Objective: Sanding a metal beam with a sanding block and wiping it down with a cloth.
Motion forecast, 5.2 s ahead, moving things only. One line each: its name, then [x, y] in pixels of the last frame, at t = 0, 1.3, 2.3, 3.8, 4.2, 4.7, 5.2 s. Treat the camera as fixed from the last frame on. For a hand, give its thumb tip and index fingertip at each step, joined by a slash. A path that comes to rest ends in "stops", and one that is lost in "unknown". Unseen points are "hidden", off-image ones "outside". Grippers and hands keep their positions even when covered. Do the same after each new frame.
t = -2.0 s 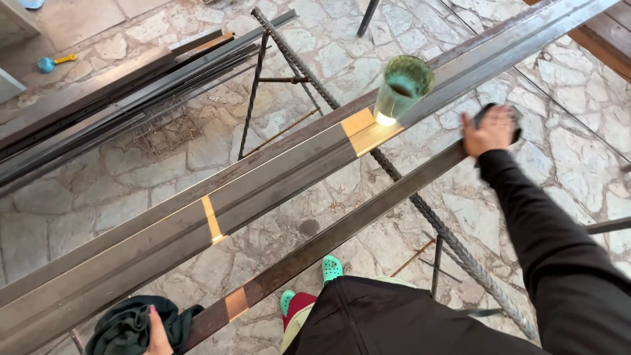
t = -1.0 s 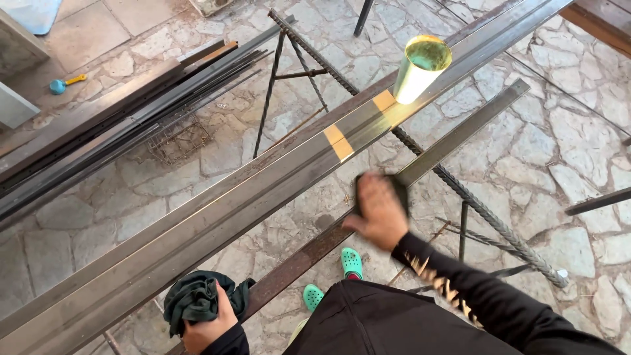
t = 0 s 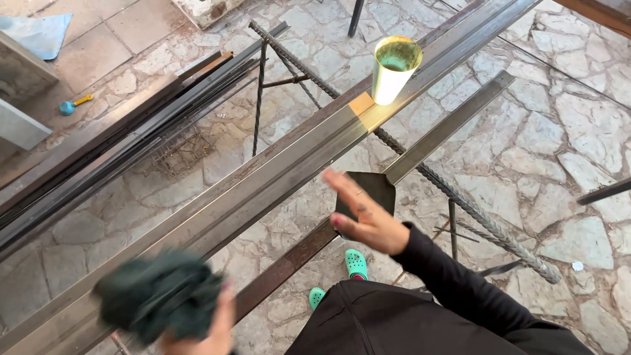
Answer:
dark green cloth: [160, 294] [489, 88] [448, 147] [429, 155] [478, 102] [392, 169] [220, 303]
left hand: [231, 287]/[193, 274] [392, 259]/[381, 221] [372, 243]/[357, 211] [344, 269]/[328, 241] [340, 273]/[331, 252] [361, 285]/[329, 237] [247, 287]/[230, 287]
right hand: [334, 220]/[324, 178] [481, 80]/[500, 65] [455, 122]/[449, 121] [434, 142]/[430, 124] [474, 95]/[491, 78] [387, 192]/[391, 159] [338, 208]/[351, 172]

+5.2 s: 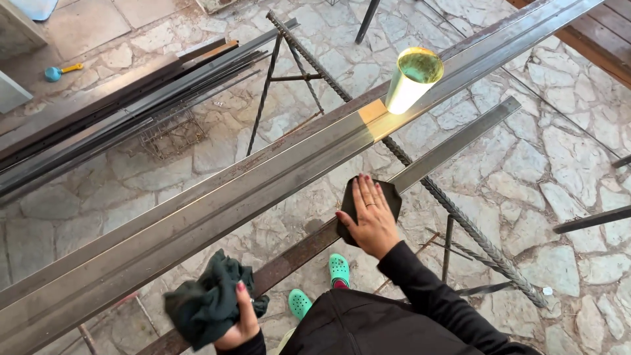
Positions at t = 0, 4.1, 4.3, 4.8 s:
black sanding pad: [370, 208] [438, 147] [437, 144] [450, 133]
right hand: [339, 212]/[356, 178] [395, 148]/[429, 126] [401, 144]/[436, 122] [410, 129]/[443, 109]

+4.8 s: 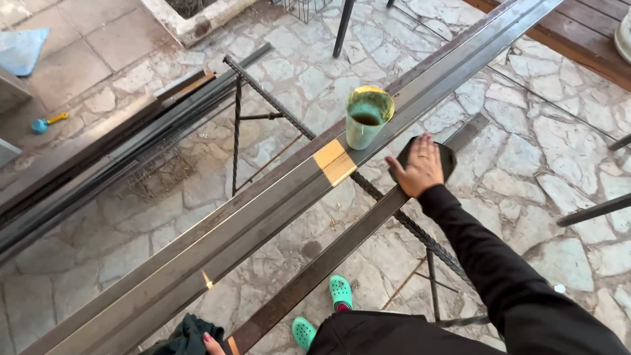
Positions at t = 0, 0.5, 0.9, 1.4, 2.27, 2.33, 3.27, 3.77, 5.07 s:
black sanding pad: [424, 163] [406, 179] [402, 165] [391, 120] [393, 101] [393, 94] [371, 111] stops
dark green cloth: hidden [187, 344] outside outside outside outside [305, 306] [366, 275] [426, 169]
right hand: [382, 164]/[413, 139] [387, 210]/[383, 191] [403, 188]/[403, 189] [444, 104]/[423, 95] [424, 73]/[419, 66] [424, 66]/[420, 61] [362, 238]/[356, 206] [411, 245]/[403, 241] [419, 156]/[424, 146]

